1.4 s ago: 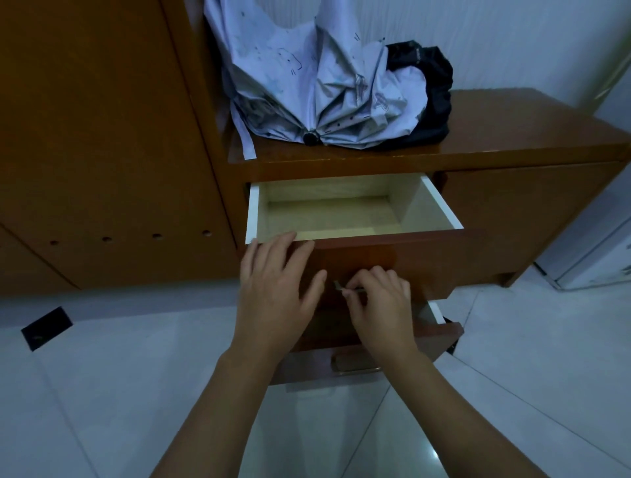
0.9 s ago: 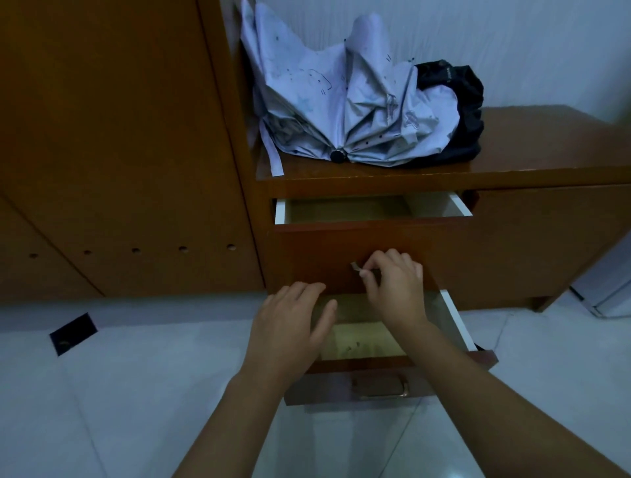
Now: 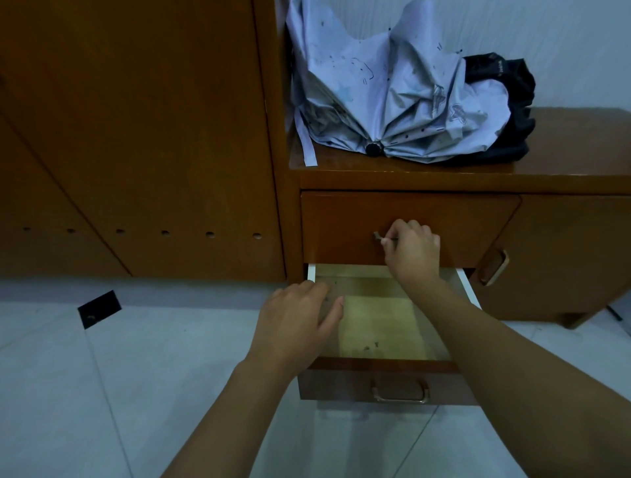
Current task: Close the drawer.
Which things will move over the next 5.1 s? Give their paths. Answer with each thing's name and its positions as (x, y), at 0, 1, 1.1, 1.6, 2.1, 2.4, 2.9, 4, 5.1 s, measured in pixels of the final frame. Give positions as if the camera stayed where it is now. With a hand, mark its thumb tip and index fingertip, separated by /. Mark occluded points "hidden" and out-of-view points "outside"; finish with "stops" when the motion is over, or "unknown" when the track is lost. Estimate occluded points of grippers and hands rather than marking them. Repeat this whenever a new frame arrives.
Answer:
wooden drawer with metal handle: (396, 370) (396, 370) (396, 370) (408, 375) (405, 362) (401, 349) (399, 348) (387, 305) (385, 288)
left hand: (340, 294)/(331, 294) (354, 322)/(342, 313) (358, 331)/(343, 324) (368, 370)/(354, 356) (363, 348)/(353, 341) (364, 336)/(352, 329) (362, 332)/(348, 314) (342, 309)/(332, 295) (348, 303)/(338, 287)
right hand: (386, 236)/(388, 237) (409, 272)/(409, 259) (414, 306)/(412, 293) (400, 368)/(410, 346) (397, 352)/(411, 349) (394, 337)/(406, 333) (384, 357)/(384, 349) (381, 318)/(383, 321) (376, 295)/(379, 297)

